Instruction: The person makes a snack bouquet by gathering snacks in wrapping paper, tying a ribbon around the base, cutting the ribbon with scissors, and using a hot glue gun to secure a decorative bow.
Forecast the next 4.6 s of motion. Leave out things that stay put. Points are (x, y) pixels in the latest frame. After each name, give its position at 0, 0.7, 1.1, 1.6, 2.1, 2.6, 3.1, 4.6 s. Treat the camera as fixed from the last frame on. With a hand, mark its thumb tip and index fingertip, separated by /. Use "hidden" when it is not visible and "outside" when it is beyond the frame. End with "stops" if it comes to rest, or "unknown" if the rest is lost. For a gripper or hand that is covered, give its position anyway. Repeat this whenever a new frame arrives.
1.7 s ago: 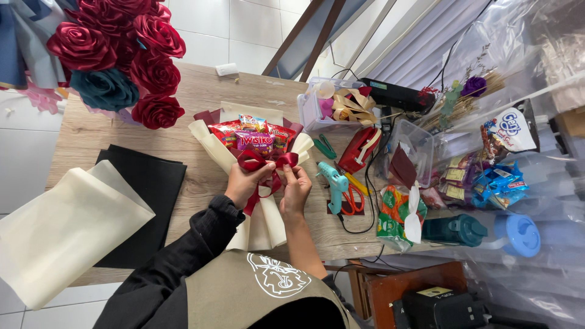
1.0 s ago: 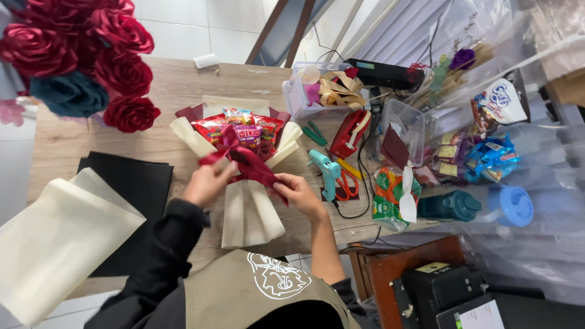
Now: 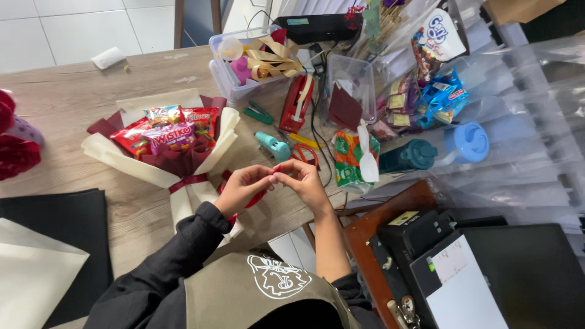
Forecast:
dark red ribbon bow: (239, 203) (297, 193) (278, 189) (279, 188) (290, 173) (293, 182) stops
orange-handled scissors: (302, 154) (302, 154) (302, 154) (295, 157) (320, 176) (312, 189) stops
left hand: (274, 179)/(277, 173) (304, 173)/(310, 175) (293, 166)/(291, 161) (292, 163)/(291, 159) (298, 154)/(297, 150) (305, 156)/(303, 152) (305, 158)/(304, 153) (308, 158)/(307, 151)
right hand: (273, 177)/(274, 168) (300, 176)/(298, 169) (307, 162)/(306, 155) (301, 165)/(303, 148) (312, 180)/(314, 170) (300, 191)/(302, 177) (303, 189)/(302, 180) (305, 185)/(301, 183)

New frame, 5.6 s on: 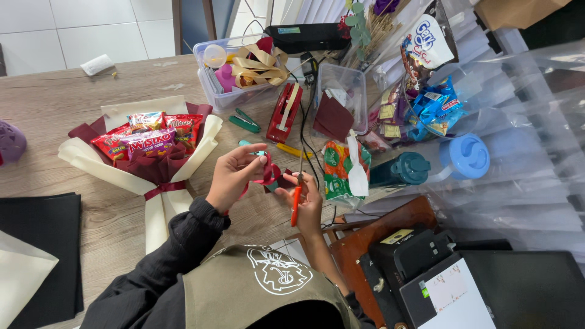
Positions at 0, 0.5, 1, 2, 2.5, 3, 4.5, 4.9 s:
dark red ribbon bow: (271, 175) (269, 180) (262, 178) (229, 181) (234, 188) (277, 229) (266, 203) (269, 187)
orange-handled scissors: (298, 190) (306, 181) (303, 183) (321, 186) (316, 181) (323, 185) (313, 178) (293, 202)
left hand: (267, 158)/(266, 146) (250, 223)/(248, 192) (299, 211)/(303, 187) (282, 178)/(288, 171) (291, 188)/(295, 180) (290, 187)/(299, 189) (281, 176)/(283, 171) (279, 170)/(280, 166)
right hand: (276, 190)/(293, 175) (285, 173)/(304, 163) (275, 181)/(295, 164) (305, 181)/(319, 176) (292, 181)/(306, 164) (295, 185)/(311, 165) (290, 171)/(304, 157) (275, 198)/(276, 186)

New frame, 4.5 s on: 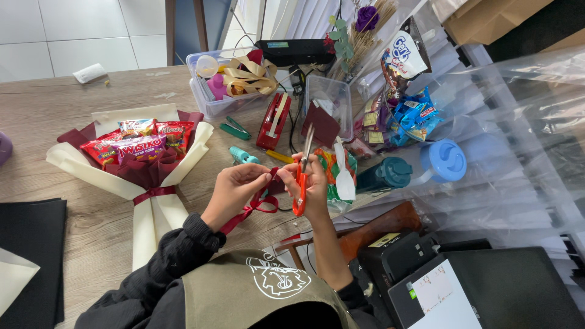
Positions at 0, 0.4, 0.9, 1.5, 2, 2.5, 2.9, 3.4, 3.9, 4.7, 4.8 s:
dark red ribbon bow: (256, 203) (259, 188) (250, 195) (250, 194) (249, 194) (249, 193) (250, 194) (250, 194) (247, 196) (230, 202) (221, 210)
orange-handled scissors: (302, 178) (282, 203) (282, 202) (283, 201) (282, 201) (283, 201) (284, 202) (285, 202) (288, 201) (291, 187) (287, 194)
left hand: (270, 176)/(273, 172) (269, 171)/(270, 168) (265, 170)/(267, 164) (268, 167)/(268, 164) (263, 165)/(266, 163) (266, 169)/(268, 167) (265, 168)/(267, 166) (269, 174)/(271, 172) (262, 173)/(264, 172) (229, 156)/(235, 155) (217, 154)/(225, 153)
right hand: (280, 172)/(293, 159) (265, 199)/(265, 188) (267, 198)/(266, 192) (268, 197)/(268, 194) (267, 198)/(267, 197) (270, 197)/(267, 198) (269, 197)/(270, 202) (270, 201)/(267, 201) (275, 196)/(274, 200) (257, 212)/(258, 188) (238, 215)/(233, 193)

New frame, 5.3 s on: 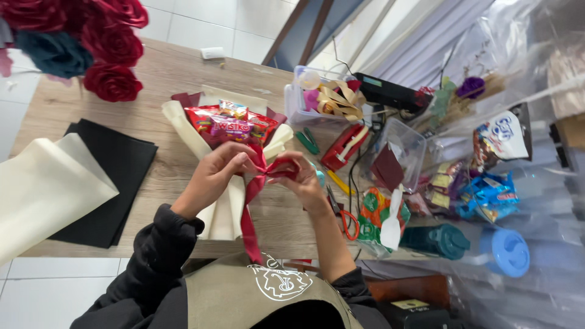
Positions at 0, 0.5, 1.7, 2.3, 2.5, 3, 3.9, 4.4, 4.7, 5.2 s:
dark red ribbon bow: (263, 172) (237, 162) (207, 135) (258, 151) (265, 151) (288, 148) (301, 147) (300, 148) (299, 147) (262, 134)
teal hot glue gun: (317, 175) (317, 175) (317, 175) (313, 175) (315, 177) (340, 185) (332, 171) (331, 172) (330, 171) (316, 177)
left hand: (246, 155)/(259, 150) (226, 171)/(231, 155) (197, 146)/(193, 122) (248, 151)/(250, 137) (258, 149)/(260, 137) (284, 151)/(278, 139) (298, 150)/(292, 142) (298, 149)/(292, 142) (297, 149)/(291, 142) (264, 137)/(256, 130)
right hand: (275, 181)/(279, 155) (247, 165)/(250, 143) (204, 147)/(198, 145) (306, 185)/(334, 189) (302, 183)/(320, 183) (320, 186)/(326, 183) (318, 179)/(321, 181) (319, 178)/(322, 182) (319, 178)/(322, 182) (307, 182)/(315, 183)

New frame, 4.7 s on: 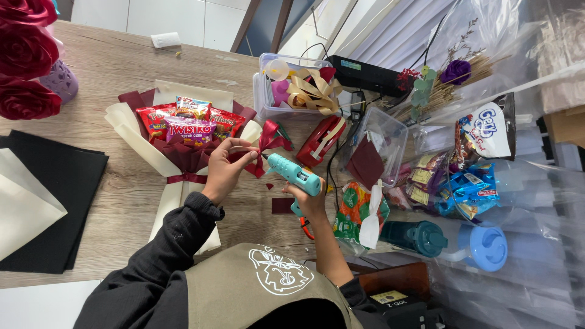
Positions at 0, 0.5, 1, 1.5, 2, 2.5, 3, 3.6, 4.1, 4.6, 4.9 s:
dark red ribbon bow: (261, 151) (212, 142) (177, 171) (135, 187) (172, 192) (184, 174) (182, 169) (181, 171) (185, 172) (175, 172) (183, 174)
teal hot glue gun: (295, 175) (288, 175) (280, 177) stops
left hand: (257, 154)/(251, 145) (215, 145)/(206, 137) (172, 169)/(176, 164) (72, 205)/(110, 182) (167, 206)/(160, 198) (175, 180)/(171, 187) (177, 177)/(175, 186) (173, 177)/(174, 188) (172, 202)/(173, 206) (155, 185)/(160, 167) (170, 182)/(174, 179)
right hand: (283, 185)/(287, 189) (278, 181)/(288, 181) (223, 193)/(235, 186) (158, 190)/(153, 183) (187, 201)/(185, 199) (198, 183)/(197, 183) (192, 173)/(197, 179) (193, 173)/(198, 181) (196, 174)/(201, 183) (213, 173)/(212, 165) (203, 173)/(192, 169)

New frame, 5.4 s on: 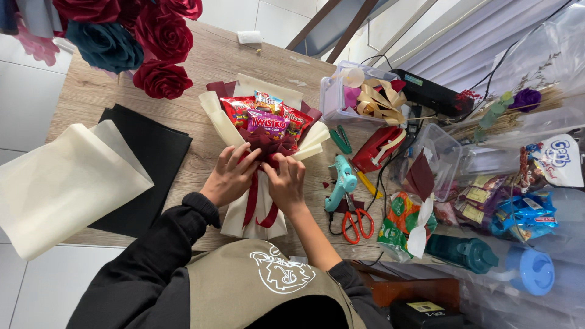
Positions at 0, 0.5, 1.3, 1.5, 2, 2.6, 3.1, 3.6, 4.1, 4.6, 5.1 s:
dark red ribbon bow: (261, 164) (260, 165) (265, 164) (266, 164) (267, 165) (237, 162) (225, 157) (230, 152) (261, 104) (257, 98) (257, 98)
snack bouquet in cream and maroon paper: (264, 143) (264, 143) (264, 143) (264, 143) (264, 143) (248, 142) (242, 141) (252, 157) (269, 131) (262, 122) (265, 122)
left hand: (252, 172)/(256, 165) (249, 171)/(252, 167) (255, 176)/(256, 168) (255, 178)/(256, 167) (256, 177)/(257, 167) (236, 177)/(220, 151) (232, 180)/(223, 135) (213, 175)/(241, 127) (251, 123)/(264, 106) (251, 190)/(257, 172) (260, 197)/(259, 194)
right hand: (273, 169)/(264, 165) (268, 167)/(264, 166) (276, 171)/(276, 165) (269, 183)/(277, 178) (266, 190)/(266, 189) (242, 192)/(244, 180) (298, 165)/(297, 138) (299, 180)/(295, 158) (275, 164)/(281, 163) (287, 214)/(290, 220) (286, 198)/(282, 172)

